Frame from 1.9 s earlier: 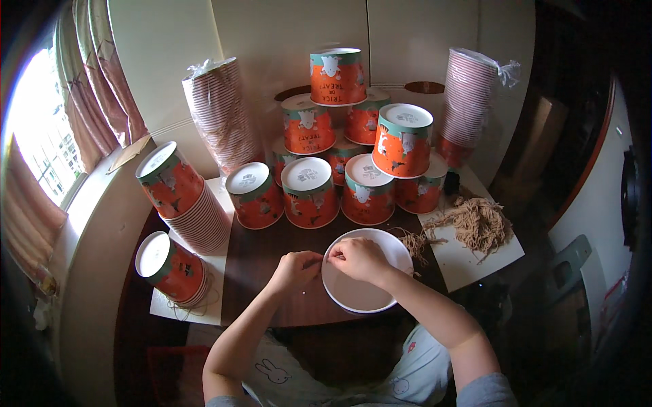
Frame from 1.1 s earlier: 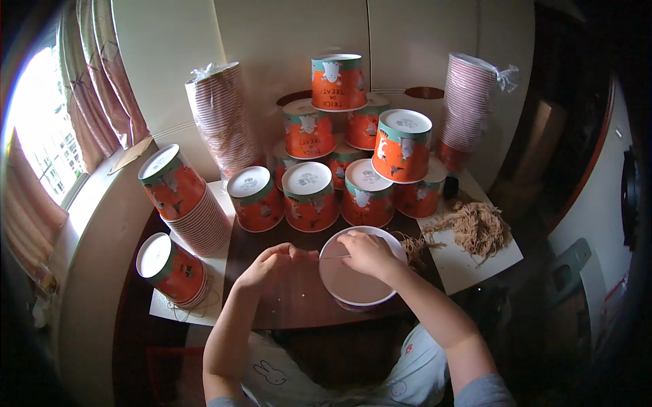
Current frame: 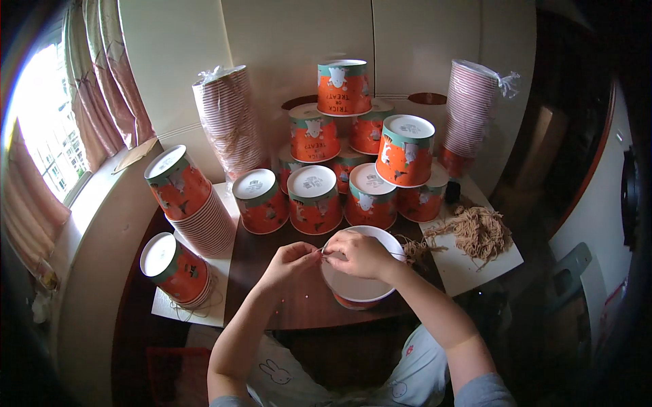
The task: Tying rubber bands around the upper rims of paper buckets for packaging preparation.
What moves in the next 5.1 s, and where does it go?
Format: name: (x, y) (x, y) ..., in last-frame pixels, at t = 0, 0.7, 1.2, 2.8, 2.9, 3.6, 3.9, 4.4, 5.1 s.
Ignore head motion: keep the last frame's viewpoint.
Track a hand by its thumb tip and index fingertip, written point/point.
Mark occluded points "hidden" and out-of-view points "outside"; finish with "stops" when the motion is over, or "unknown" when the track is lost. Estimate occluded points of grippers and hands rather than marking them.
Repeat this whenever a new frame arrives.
left hand: (316, 254)/(319, 254) (312, 263)/(307, 259) (305, 259)/(301, 253) (310, 261)/(310, 260) stops
right hand: (331, 257)/(330, 254) (318, 264)/(320, 254) (319, 261)/(320, 252) (319, 256)/(325, 248) (319, 257)/(324, 248) (316, 262)/(314, 258) (318, 255)/(318, 253) stops

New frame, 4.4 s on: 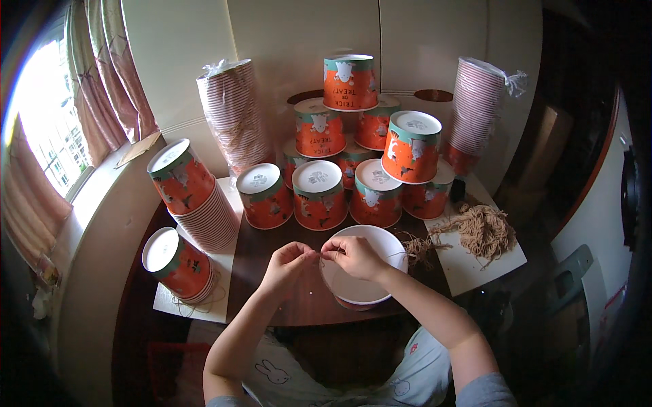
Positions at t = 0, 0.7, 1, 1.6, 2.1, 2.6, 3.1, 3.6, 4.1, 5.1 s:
orange Halloween paper bucket: (364, 271) (363, 271) (356, 273) (355, 273) (354, 277) (356, 278) (360, 281) (245, 242) (139, 229) (171, 262)
piece of jute twine: (322, 255) (322, 255) (321, 260) (318, 256) (320, 249) (321, 249) (328, 251) (253, 316) (177, 304) (193, 310)
left hand: (313, 252)/(314, 255) (316, 257)/(317, 256) (316, 257)/(318, 255) (316, 263)/(313, 259) (313, 273)/(312, 270) (314, 279)/(316, 270) (303, 247)/(307, 254) (219, 262)/(211, 261) (142, 268)/(141, 268) (163, 299)/(158, 291)
right hand: (326, 252)/(323, 251) (324, 252)/(324, 250) (325, 254)/(325, 252) (319, 253)/(320, 243) (326, 242)/(328, 230) (326, 240)/(330, 231) (336, 237)/(340, 230) (287, 335)/(276, 328) (194, 312)/(188, 305) (230, 335)/(224, 325)

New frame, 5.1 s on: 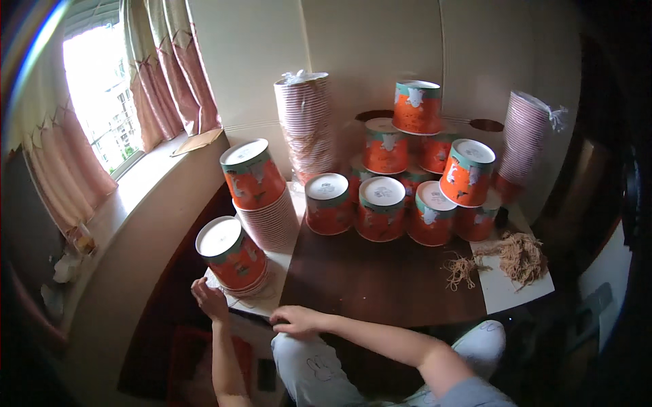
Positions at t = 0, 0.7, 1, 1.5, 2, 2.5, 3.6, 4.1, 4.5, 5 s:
orange Halloween paper bucket: (329, 203) (319, 209) (349, 235) (407, 255) (399, 280) (402, 279) (408, 279) (415, 277) stops
left hand: (209, 287)/(206, 279) (315, 212)/(308, 202) (308, 231)/(304, 229) (356, 260)/(362, 257) (366, 275)/(365, 262) (361, 268)/(363, 265) (363, 282)/(368, 275) (366, 285)/(372, 279) stops
right hand: (276, 330)/(271, 319) (391, 308)/(387, 300) (417, 278)/(413, 269) (448, 256)/(446, 246) (429, 256)/(422, 257) (446, 283)/(446, 278) (409, 262)/(407, 260) (383, 282)/(382, 284) stops

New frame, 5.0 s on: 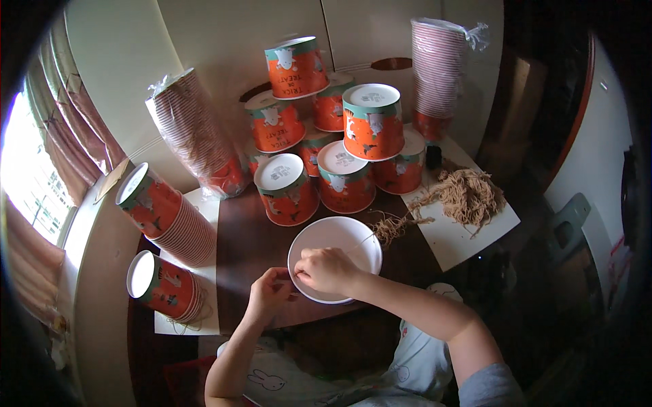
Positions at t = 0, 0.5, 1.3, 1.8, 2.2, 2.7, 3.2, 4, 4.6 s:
orange Halloween paper bucket: (334, 260) (335, 258) (312, 270) stops
piece of jute twine: (363, 241) (361, 241) (322, 251) (298, 287) (290, 265) (302, 252) (321, 248) (296, 264) (317, 254)
left hand: (289, 283)/(292, 273) (289, 276)/(286, 272) (240, 266)/(244, 266) (254, 262)/(255, 264) (268, 265)/(272, 261) (279, 270)/(281, 266) (282, 276)/(279, 273) (272, 278)/(273, 277) (267, 275)/(265, 276)
right hand: (300, 273)/(301, 272) (301, 271)/(304, 268) (372, 207)/(374, 202) (331, 253)/(326, 243) (302, 281)/(290, 254) (287, 270)/(275, 259) (285, 269)/(278, 259) (277, 297)/(275, 292) (276, 282)/(275, 275)

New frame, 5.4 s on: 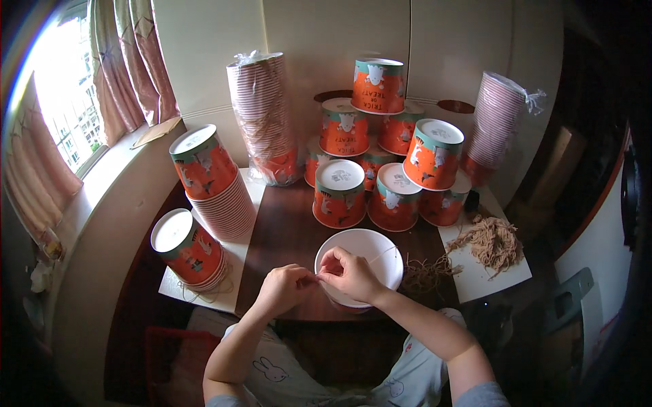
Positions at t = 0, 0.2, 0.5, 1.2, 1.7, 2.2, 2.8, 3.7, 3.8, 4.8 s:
piece of jute twine: (375, 259) (375, 259) (375, 259) (375, 258) (375, 258) (377, 257) (376, 256) (378, 258) (378, 258) (329, 269)
left hand: (312, 286)/(312, 279) (306, 279)/(305, 274) (310, 278)/(312, 271) (313, 275)/(314, 269) (310, 276)/(312, 271) (311, 271)/(307, 259) (319, 275)/(316, 266) (318, 276)/(318, 273) (319, 276)/(318, 274) (321, 272)/(325, 274)
right hand: (319, 273)/(325, 264) (319, 273)/(325, 263) (319, 272)/(324, 262) (321, 273)/(324, 263) (323, 271)/(327, 264) (323, 274)/(323, 268) (324, 267)/(323, 265) (326, 266)/(326, 264) (325, 266)/(325, 264) (330, 263)/(331, 262)

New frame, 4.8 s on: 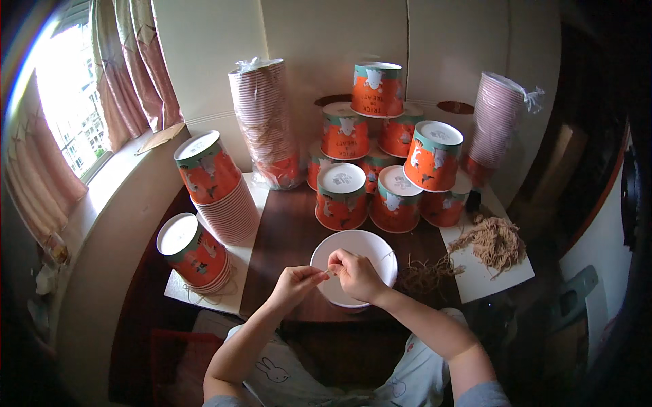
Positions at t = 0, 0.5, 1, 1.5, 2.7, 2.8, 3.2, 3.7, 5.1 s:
orange Halloween paper bucket: (354, 271) (356, 269) (354, 271) (356, 273) (350, 258) (347, 256) (350, 256) (351, 256) (383, 293)
piece of jute twine: (331, 271) (330, 269) (341, 274) (344, 282) (413, 262) (398, 264) (387, 281) (389, 256) (411, 275)
left hand: (323, 274)/(327, 275) (324, 278)/(321, 272) (320, 283)/(317, 278) (319, 287)/(319, 278) (386, 314)/(387, 294) (375, 296)/(375, 286) (381, 299)/(382, 287) (353, 280)/(350, 274) (341, 278)/(343, 267)
right hand: (332, 265)/(333, 264) (327, 265)/(333, 254) (331, 261)/(335, 255) (325, 262)/(329, 256) (475, 206)/(463, 201) (444, 213)/(436, 213) (418, 224)/(406, 229) (399, 229)/(394, 229) (358, 272)/(359, 271)

